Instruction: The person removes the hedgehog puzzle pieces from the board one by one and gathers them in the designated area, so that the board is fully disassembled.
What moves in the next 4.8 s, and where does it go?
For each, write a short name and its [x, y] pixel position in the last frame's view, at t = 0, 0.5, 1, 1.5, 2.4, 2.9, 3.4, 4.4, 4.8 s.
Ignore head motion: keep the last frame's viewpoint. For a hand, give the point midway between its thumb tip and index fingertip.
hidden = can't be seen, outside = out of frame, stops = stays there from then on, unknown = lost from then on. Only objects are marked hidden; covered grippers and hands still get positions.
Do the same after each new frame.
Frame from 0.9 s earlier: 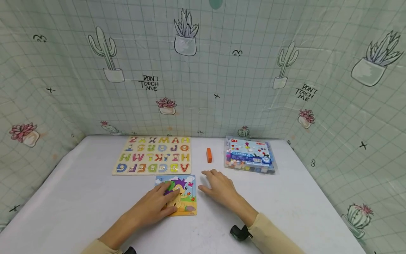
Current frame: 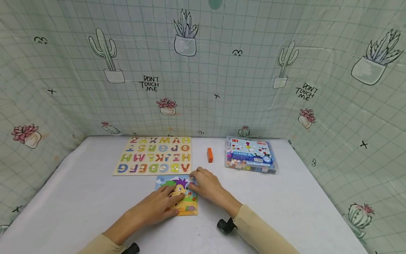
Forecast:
jigsaw piece with hedgehog eye and pink butterfly: [188, 183] [188, 183] [188, 183] [189, 183] [188, 182] [189, 182] [188, 181] [197, 183] [222, 185]
right hand: [191, 180] [189, 182] [189, 182] [189, 182] [189, 182] [188, 179] [190, 177] [200, 176] [223, 179]

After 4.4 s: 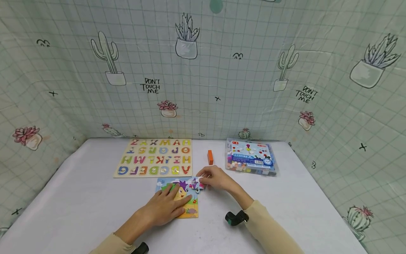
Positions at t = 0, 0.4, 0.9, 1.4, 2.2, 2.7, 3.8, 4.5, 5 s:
jigsaw piece with hedgehog eye and pink butterfly: [197, 185] [222, 187] [249, 189] [255, 188] [256, 189] [257, 189] hidden [256, 190] [256, 190]
right hand: [200, 178] [224, 181] [249, 184] [256, 183] [257, 185] [256, 182] [223, 179] [194, 183] [187, 184]

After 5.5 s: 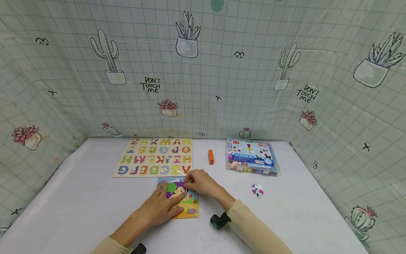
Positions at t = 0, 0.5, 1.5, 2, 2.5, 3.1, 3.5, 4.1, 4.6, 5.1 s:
jigsaw piece with purple spikes and green leaves: [177, 185] [176, 185] [177, 184] [193, 183] [220, 186] [239, 187] stops
right hand: [187, 183] [186, 182] [187, 180] [202, 180] [229, 183] [247, 185] [249, 185] [249, 184] [249, 184] [240, 184]

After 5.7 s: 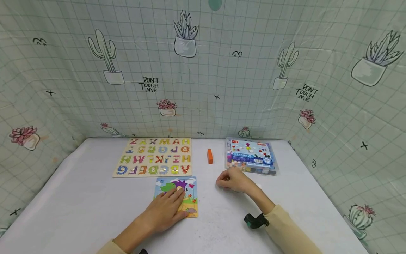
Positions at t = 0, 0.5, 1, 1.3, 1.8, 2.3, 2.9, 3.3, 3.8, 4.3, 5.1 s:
jigsaw piece with blue sky and green treetop: [163, 184] [163, 184] [163, 184] [163, 184] [163, 184] [163, 184] [162, 185] [162, 185] [162, 185] [166, 184] [213, 183]
right hand: [218, 182] [193, 183] [176, 183] [173, 181] [173, 180] [173, 180] [171, 179] [171, 178] [170, 179] [175, 176] [218, 176]

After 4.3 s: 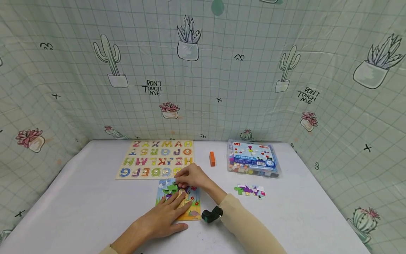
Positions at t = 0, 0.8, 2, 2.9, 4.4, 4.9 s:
jigsaw piece with blue sky and green treetop: [169, 186] [215, 185] [229, 188] stops
right hand: [178, 178] [221, 179] [233, 182] [216, 185] [190, 192] [190, 192]

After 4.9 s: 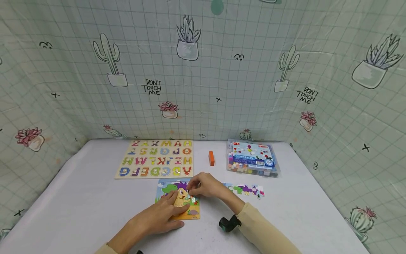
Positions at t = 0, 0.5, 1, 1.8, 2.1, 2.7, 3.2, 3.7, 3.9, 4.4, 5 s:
jigsaw piece with hedgehog arm and red flowers: [190, 199] [190, 199] [190, 199] [213, 195] [232, 198] [257, 204] [261, 204] [261, 205] [261, 205] [261, 206] hidden
right hand: [190, 191] [191, 191] [191, 191] [214, 187] [234, 191] [259, 198] [261, 199] [262, 200] [261, 200] [252, 195] [216, 193]

